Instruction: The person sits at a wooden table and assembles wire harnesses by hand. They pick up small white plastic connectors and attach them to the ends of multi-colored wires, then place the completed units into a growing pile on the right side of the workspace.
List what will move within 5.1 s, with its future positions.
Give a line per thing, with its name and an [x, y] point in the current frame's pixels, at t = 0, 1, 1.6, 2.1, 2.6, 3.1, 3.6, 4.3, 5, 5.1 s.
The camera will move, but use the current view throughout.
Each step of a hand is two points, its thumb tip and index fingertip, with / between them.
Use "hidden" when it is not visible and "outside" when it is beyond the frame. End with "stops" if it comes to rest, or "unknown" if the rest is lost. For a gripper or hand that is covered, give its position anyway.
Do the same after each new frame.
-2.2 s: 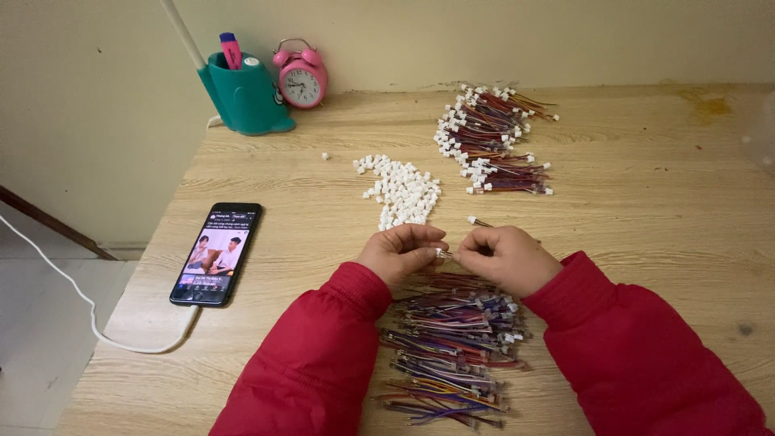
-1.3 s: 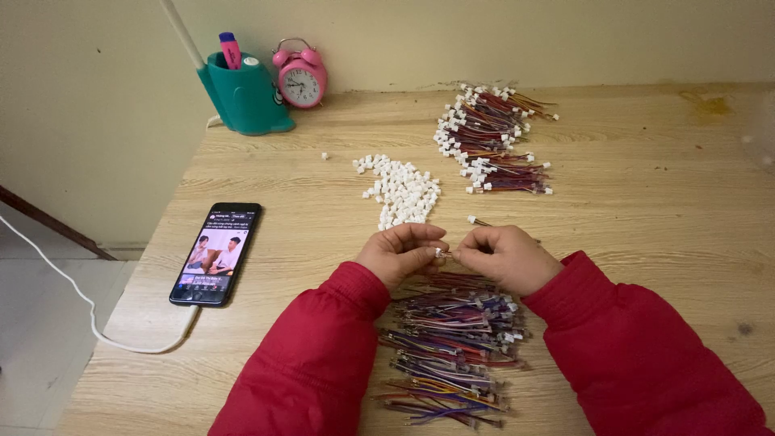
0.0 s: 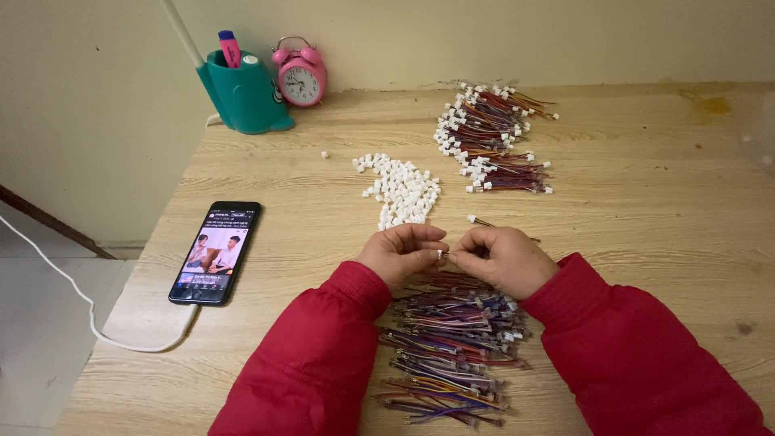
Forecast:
white plastic connector: [440, 253] [471, 218] stops
brown wire pair: [448, 254] [489, 225] [485, 224] [485, 224] [485, 224] [485, 224] hidden hidden hidden hidden
red wire pair: hidden hidden [462, 266] [462, 260] [467, 247] [466, 246] [451, 241] stops
left hand: [440, 256]/[442, 234] [423, 243]/[430, 227] [435, 256]/[440, 243] [439, 262]/[440, 246] [440, 251]/[440, 244] [435, 249]/[434, 245] [445, 250]/[444, 237] [444, 245]/[441, 238] [439, 238]/[440, 231] [444, 238]/[445, 232]
right hand: [454, 259]/[457, 260] [489, 235]/[489, 223] [484, 272]/[497, 270] [485, 260]/[491, 265] [493, 248]/[490, 243] [492, 232]/[490, 228] [460, 244]/[459, 244] [461, 239]/[458, 242] [459, 231]/[455, 250] [457, 236]/[456, 260]

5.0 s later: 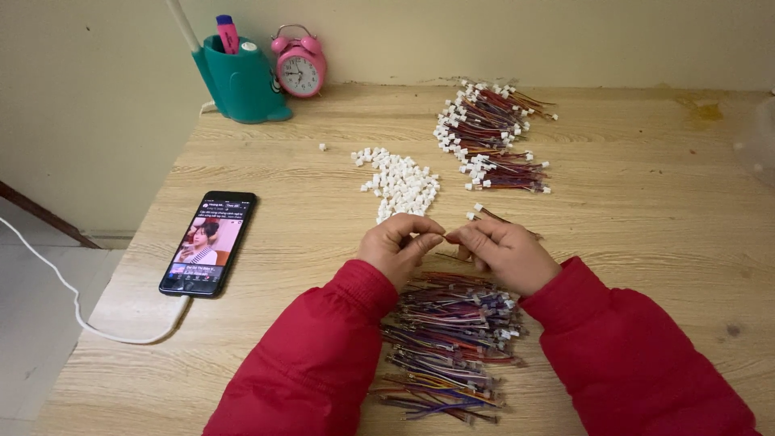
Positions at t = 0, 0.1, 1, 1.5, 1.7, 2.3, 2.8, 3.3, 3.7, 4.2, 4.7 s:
left hand: [437, 234]/[438, 228] [442, 235]/[443, 229] [441, 240]/[438, 241] [398, 227]/[399, 220] [404, 230]/[402, 225] [420, 239]/[414, 232] [442, 246]/[440, 232] [441, 239]/[437, 235] [437, 233]/[438, 231] stops

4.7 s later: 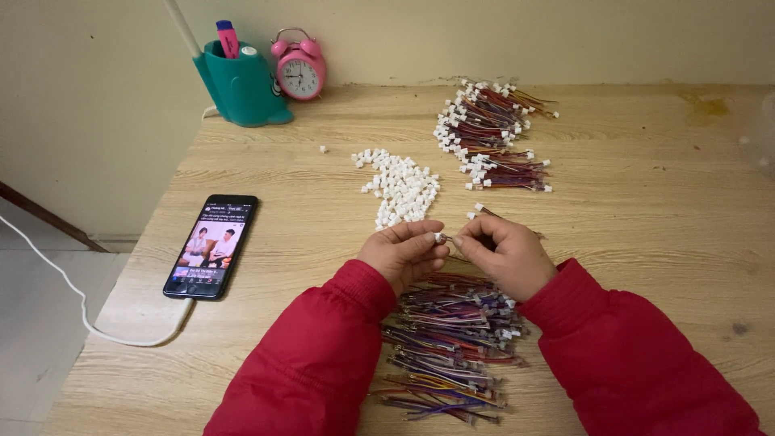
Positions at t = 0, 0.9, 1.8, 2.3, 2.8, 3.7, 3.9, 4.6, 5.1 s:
red wire pair: [452, 239] [453, 241] [480, 216] [481, 224] [487, 224] hidden hidden hidden hidden
white plastic connector: [440, 237] [443, 241] [465, 215] [467, 221] stops
dark wire pair: [460, 258] [460, 258] [460, 258] [464, 260] [445, 246] stops
left hand: [435, 240]/[439, 228] [439, 241]/[441, 232] [431, 247]/[432, 237] [436, 253]/[432, 248] [432, 244]/[428, 239] [403, 216]/[405, 208] [394, 225]/[392, 221] [410, 234]/[409, 233] [415, 227]/[420, 217]
right hand: [459, 239]/[458, 243] [460, 244]/[460, 249] [478, 218]/[482, 219] [483, 226]/[484, 220] [458, 247]/[454, 248] stops

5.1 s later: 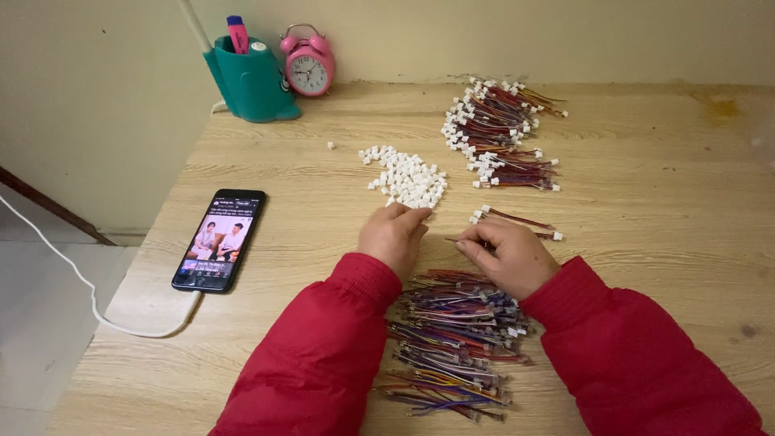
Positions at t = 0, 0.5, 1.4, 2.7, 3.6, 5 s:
dark wire pair: [454, 240] [453, 232] [454, 236] [454, 237] [488, 224] hidden
white plastic connector: hidden [440, 230] [444, 236] [446, 238] [474, 221] [472, 222]
left hand: [423, 224]/[427, 214] [437, 233]/[443, 222] [440, 237]/[444, 227] [445, 239]/[446, 225] [454, 273]/[447, 267] [445, 247]/[446, 238]
right hand: [463, 241]/[460, 245] [463, 235]/[462, 238] [465, 239]/[464, 243] [460, 237]/[459, 239] [492, 232]/[491, 226] [479, 250]/[480, 246]

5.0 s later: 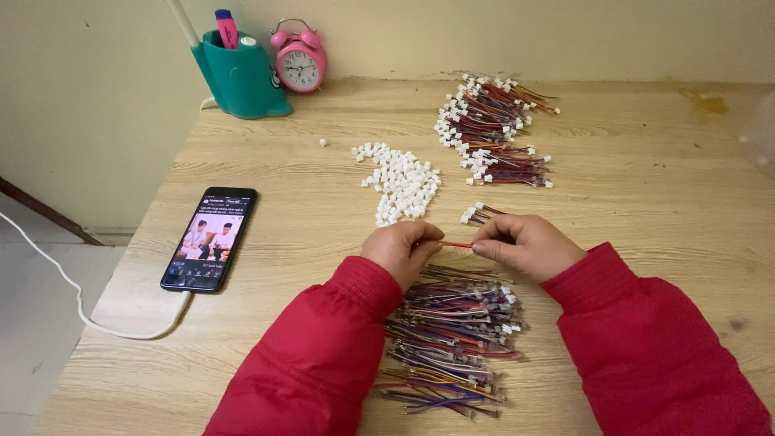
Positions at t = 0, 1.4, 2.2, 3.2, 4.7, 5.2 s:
left hand: [438, 244]/[440, 235] [414, 230]/[419, 221] [404, 234]/[401, 231] [436, 238]/[439, 228] stops

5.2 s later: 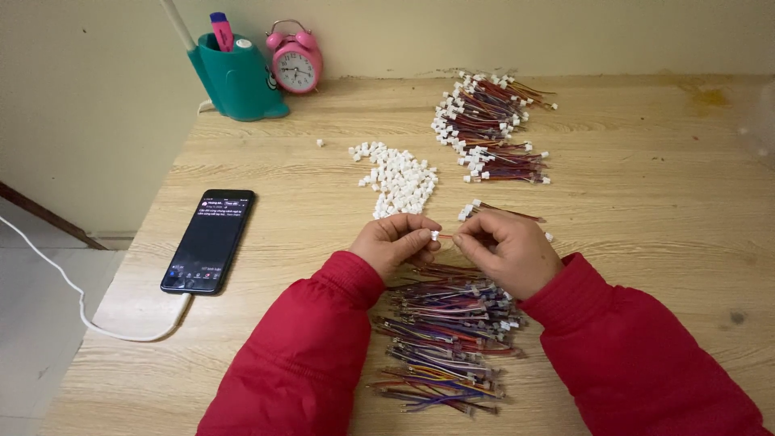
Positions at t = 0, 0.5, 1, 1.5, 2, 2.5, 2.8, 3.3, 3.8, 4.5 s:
orange-red wire pair: [448, 236] [448, 236] [450, 240] [477, 220] [481, 226] hidden hidden hidden hidden hidden
white plastic connector: [435, 235] [436, 236] [442, 242] [463, 217] stops
left hand: [431, 233]/[437, 228] [432, 235]/[436, 228] [441, 240]/[440, 232] [438, 260]/[436, 250] [439, 261]/[429, 256] [430, 235]/[430, 231] [428, 234]/[432, 223] [380, 208]/[380, 197] [397, 242]/[392, 236] [424, 227]/[430, 221]
right hand: [461, 238]/[460, 238] [458, 239]/[457, 239] [457, 242]/[456, 240] [478, 223]/[481, 221] [475, 235]/[476, 225] [464, 249]/[460, 254] [461, 243]/[459, 245] stops

